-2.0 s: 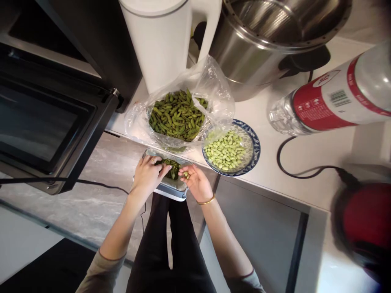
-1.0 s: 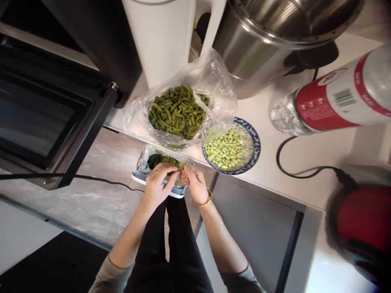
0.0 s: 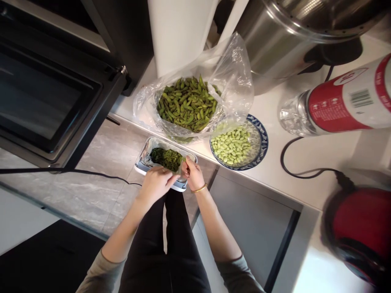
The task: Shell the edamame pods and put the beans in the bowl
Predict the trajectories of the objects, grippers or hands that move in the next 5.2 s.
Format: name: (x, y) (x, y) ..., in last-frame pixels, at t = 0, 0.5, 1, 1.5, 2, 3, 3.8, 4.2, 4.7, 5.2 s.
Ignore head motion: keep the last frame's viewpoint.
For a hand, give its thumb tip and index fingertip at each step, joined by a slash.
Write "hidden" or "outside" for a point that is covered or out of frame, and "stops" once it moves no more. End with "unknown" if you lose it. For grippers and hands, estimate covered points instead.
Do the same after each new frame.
green edamame pod: (178, 174) (175, 164) (172, 167) (175, 166) (176, 169) (174, 162) hidden hidden (168, 161) (171, 140)
left hand: (176, 175)/(169, 181) (174, 168)/(174, 172) (173, 169)/(168, 180) (176, 170)/(172, 178) (177, 173)/(170, 184) (175, 169)/(175, 171) (172, 181)/(172, 185) (172, 171)/(173, 175) (162, 155)/(164, 160) (169, 140)/(173, 140)
right hand: (185, 156)/(185, 169) (178, 160)/(180, 173) (174, 163)/(177, 176) (176, 162)/(180, 176) (178, 168)/(183, 181) (174, 163)/(178, 173) (169, 173)/(175, 187) (173, 164)/(176, 181) (166, 161)/(170, 172) (172, 169)/(174, 172)

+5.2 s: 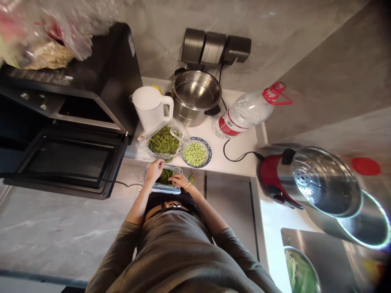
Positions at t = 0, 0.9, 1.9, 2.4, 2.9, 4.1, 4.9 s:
green edamame pod: hidden hidden (176, 166) (172, 169) (172, 173) (167, 172) (166, 172)
left hand: (162, 163)/(164, 162) (169, 143)/(171, 141) (174, 170)/(176, 166) (170, 171)/(170, 172) (172, 179)/(171, 182) (166, 170)/(168, 177) (163, 172)/(165, 174)
right hand: (168, 179)/(170, 181) (176, 171)/(176, 164) (178, 164)/(181, 171) (173, 165)/(175, 173) (173, 163)/(173, 172) (168, 169)/(170, 178) (171, 170)/(170, 177)

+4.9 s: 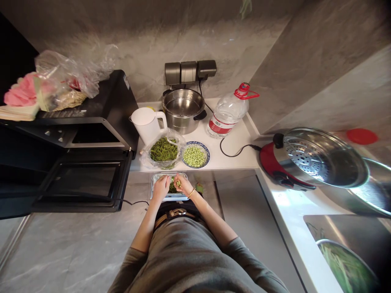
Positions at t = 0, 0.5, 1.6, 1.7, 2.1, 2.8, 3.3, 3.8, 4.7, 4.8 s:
green edamame pod: hidden hidden hidden hidden hidden hidden hidden (164, 158) (176, 174) (177, 174)
left hand: (168, 178)/(170, 180) (170, 177)/(172, 182) (169, 178)/(172, 179) (170, 178)/(173, 180) (172, 179)/(175, 176) (165, 171)/(168, 171) (155, 151)/(159, 151) (164, 159)/(163, 156) (176, 177)/(174, 182) (175, 175)/(175, 182)

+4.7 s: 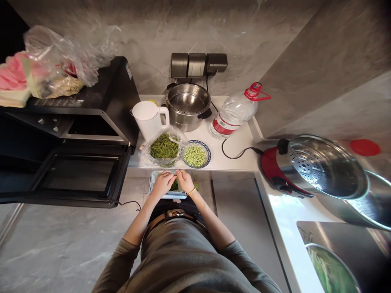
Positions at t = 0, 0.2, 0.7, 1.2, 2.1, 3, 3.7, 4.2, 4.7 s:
green edamame pod: (176, 173) (176, 174) (175, 175) (172, 176) (173, 177) (172, 176) (168, 178) (172, 176) (170, 175)
left hand: (175, 177)/(173, 182) (175, 174)/(174, 181) (172, 176)/(169, 184) (173, 180)/(172, 188) (174, 184)/(169, 191) (172, 179)/(172, 184) (168, 178)/(164, 184) (171, 179)/(172, 184) (169, 175)/(166, 182)

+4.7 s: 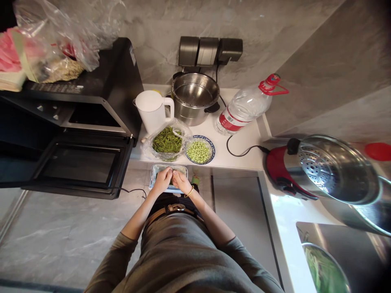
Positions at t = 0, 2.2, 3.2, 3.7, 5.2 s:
green edamame pod: hidden hidden hidden (167, 150) (176, 171)
left hand: (171, 170)/(168, 176) (173, 178)/(174, 180) (163, 172)/(167, 170) (166, 152)/(169, 150) (178, 176)/(178, 180)

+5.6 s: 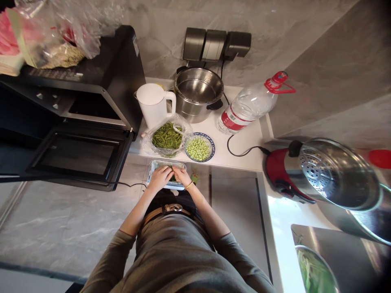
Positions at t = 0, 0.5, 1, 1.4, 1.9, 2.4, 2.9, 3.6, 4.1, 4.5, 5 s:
green edamame pod: (172, 168) (174, 170) (171, 168) (173, 179) (173, 168) (169, 167) (167, 169) hidden hidden hidden hidden
green edamame pod: hidden hidden hidden hidden hidden hidden hidden hidden (171, 137) (172, 162) (174, 171)
left hand: (173, 173)/(173, 173) (173, 174)/(173, 176) (170, 173)/(171, 177) (172, 179)/(169, 183) (172, 171)/(172, 174) (167, 165)/(168, 172) (164, 166)/(164, 173) (171, 145)/(174, 143) (172, 140)/(173, 140) (171, 164)/(172, 166) (174, 174)/(170, 180)
right hand: (173, 165)/(179, 174) (172, 167)/(179, 176) (171, 166)/(173, 172) (177, 163)/(179, 172) (174, 165)/(177, 175) (170, 167)/(171, 173) (170, 169)/(170, 171) (177, 165)/(179, 171) (183, 161)/(181, 165) (172, 161)/(177, 168) (174, 170)/(180, 179)

